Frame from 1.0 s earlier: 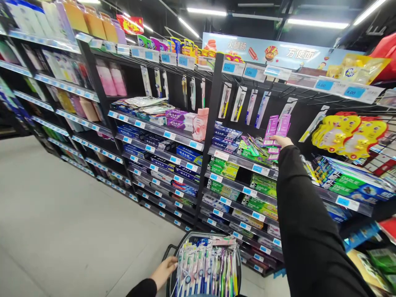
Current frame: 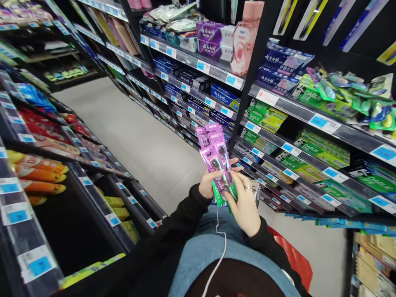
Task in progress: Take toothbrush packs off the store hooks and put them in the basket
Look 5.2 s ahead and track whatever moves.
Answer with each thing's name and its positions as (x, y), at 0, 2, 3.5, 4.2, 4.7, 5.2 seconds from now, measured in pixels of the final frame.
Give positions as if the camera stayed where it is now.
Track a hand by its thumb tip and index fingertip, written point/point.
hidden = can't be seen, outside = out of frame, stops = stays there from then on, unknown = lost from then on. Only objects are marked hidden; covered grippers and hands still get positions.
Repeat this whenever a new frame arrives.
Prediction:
purple and green toothbrush pack bunch: (216, 162) (192, 188) (205, 189) (194, 189) (190, 186) (196, 177)
purple and green toothbrush pack: hidden hidden (215, 191) (240, 193) (241, 194) hidden
left hand: (225, 171)/(235, 159) (196, 186)/(193, 186) (210, 189)/(207, 187) (201, 188)/(196, 189) (197, 186)/(191, 187) (202, 180)/(199, 179)
right hand: (228, 190)/(229, 170) (236, 197)/(235, 200) (216, 196)/(217, 197) (235, 197)/(239, 198) (236, 200)/(240, 200) (213, 191)/(212, 192)

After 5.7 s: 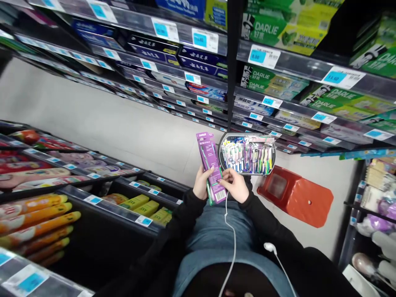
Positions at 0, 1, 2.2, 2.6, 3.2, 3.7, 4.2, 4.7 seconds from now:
purple and green toothbrush pack bunch: (211, 168) (204, 182) (191, 179) (188, 180) (193, 174) (212, 147) (202, 160) (188, 181)
purple and green toothbrush pack: hidden (274, 164) hidden hidden (247, 149) (250, 139) hidden hidden
purple and green toothbrush pack: hidden hidden hidden hidden hidden hidden (227, 131) (305, 138)
left hand: (216, 167)/(214, 163) (212, 178)/(218, 165) (196, 173)/(198, 174) (191, 175)/(192, 176) (198, 169)/(196, 172) (219, 150)/(212, 144) (213, 151)/(222, 134) (192, 169)/(210, 148)
right hand: (218, 181)/(223, 177) (296, 202)/(260, 200) unknown

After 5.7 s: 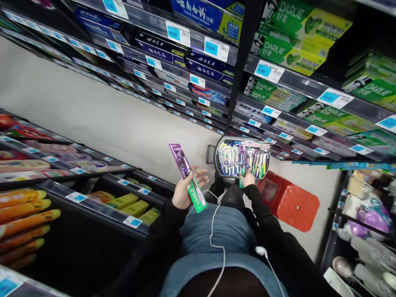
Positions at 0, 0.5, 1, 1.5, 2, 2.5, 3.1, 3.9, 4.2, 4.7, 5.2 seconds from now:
purple and green toothbrush pack bunch: (187, 177) (182, 180) (193, 173) (204, 162) (223, 150) (249, 172) (249, 172) (246, 176) (244, 177) (234, 171) (225, 173)
purple and green toothbrush pack: (243, 164) (234, 155) (233, 155) (240, 147) hidden hidden hidden hidden hidden hidden hidden
left hand: (195, 171)/(199, 165) (190, 173)/(188, 171) (198, 165)/(198, 165) (202, 156)/(209, 160) (236, 166)/(231, 151) (260, 191)/(245, 176) (260, 192)/(247, 177) (250, 185)/(240, 176) (248, 186)/(239, 177) (253, 211)/(247, 175) (246, 202)/(233, 173)
right hand: (241, 174)/(243, 173) (231, 163)/(235, 161) (228, 162)/(230, 163) (211, 174)/(212, 172) (231, 179)/(229, 172) (256, 193)/(239, 196) (254, 210)/(254, 198) (253, 216)/(254, 202) (248, 218)/(252, 205) (239, 211)/(236, 204) (241, 209)/(242, 204)

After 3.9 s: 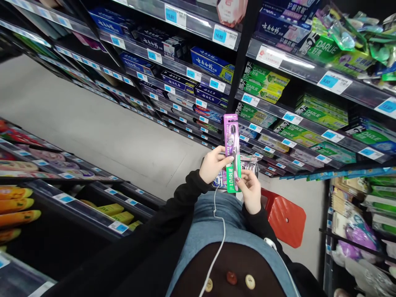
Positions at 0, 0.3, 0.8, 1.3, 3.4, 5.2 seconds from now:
purple and green toothbrush pack bunch: (233, 153) (231, 154) (225, 150) (219, 155) (245, 159) hidden
left hand: (235, 158)/(229, 156) (234, 159)/(229, 157) (236, 167)/(234, 154) (232, 169)/(225, 156) (222, 166)/(218, 167) (233, 180)/(234, 173)
right hand: (237, 178)/(238, 174) (234, 179)/(237, 176) (228, 183)/(226, 177) (230, 181)/(231, 182) (250, 155)/(248, 156) (354, 21)/(344, 27)

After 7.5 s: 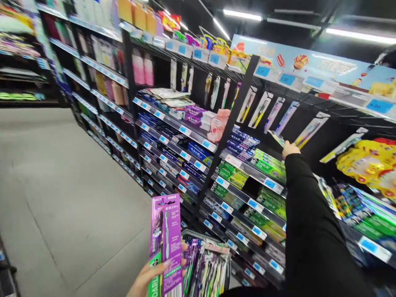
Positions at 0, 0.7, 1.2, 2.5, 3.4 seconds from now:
purple and green toothbrush pack: (166, 254) (180, 257) (206, 248) (198, 271) (198, 265)
purple and green toothbrush pack: hidden (295, 148) (303, 200) (234, 253) (198, 277)
white toothbrush pack: hidden hidden (328, 178) (257, 236) (242, 243)
white toothbrush pack: hidden hidden (301, 169) (242, 215) (227, 241)
left hand: (175, 259)/(182, 242) (186, 261)/(195, 236) (215, 254)/(212, 233) (210, 280)/(199, 237) (200, 259)/(206, 246)
right hand: (285, 148)/(286, 145) (304, 158)/(302, 145) (301, 204)/(304, 191) (234, 265)/(245, 247) (223, 279)/(224, 267)

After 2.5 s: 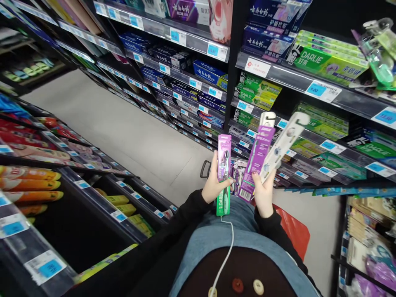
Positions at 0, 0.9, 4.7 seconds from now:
purple and green toothbrush pack: (224, 175) (224, 172) (191, 133)
purple and green toothbrush pack: (256, 163) (225, 178) (181, 124)
white toothbrush pack: (282, 148) (264, 155) (181, 133)
white toothbrush pack: (265, 132) (248, 155) (224, 159)
left hand: (235, 180)/(221, 154) (224, 168)/(228, 160) (181, 133)/(178, 133)
right hand: (256, 171)/(267, 159) (247, 179)/(247, 172) (217, 157)/(217, 159)

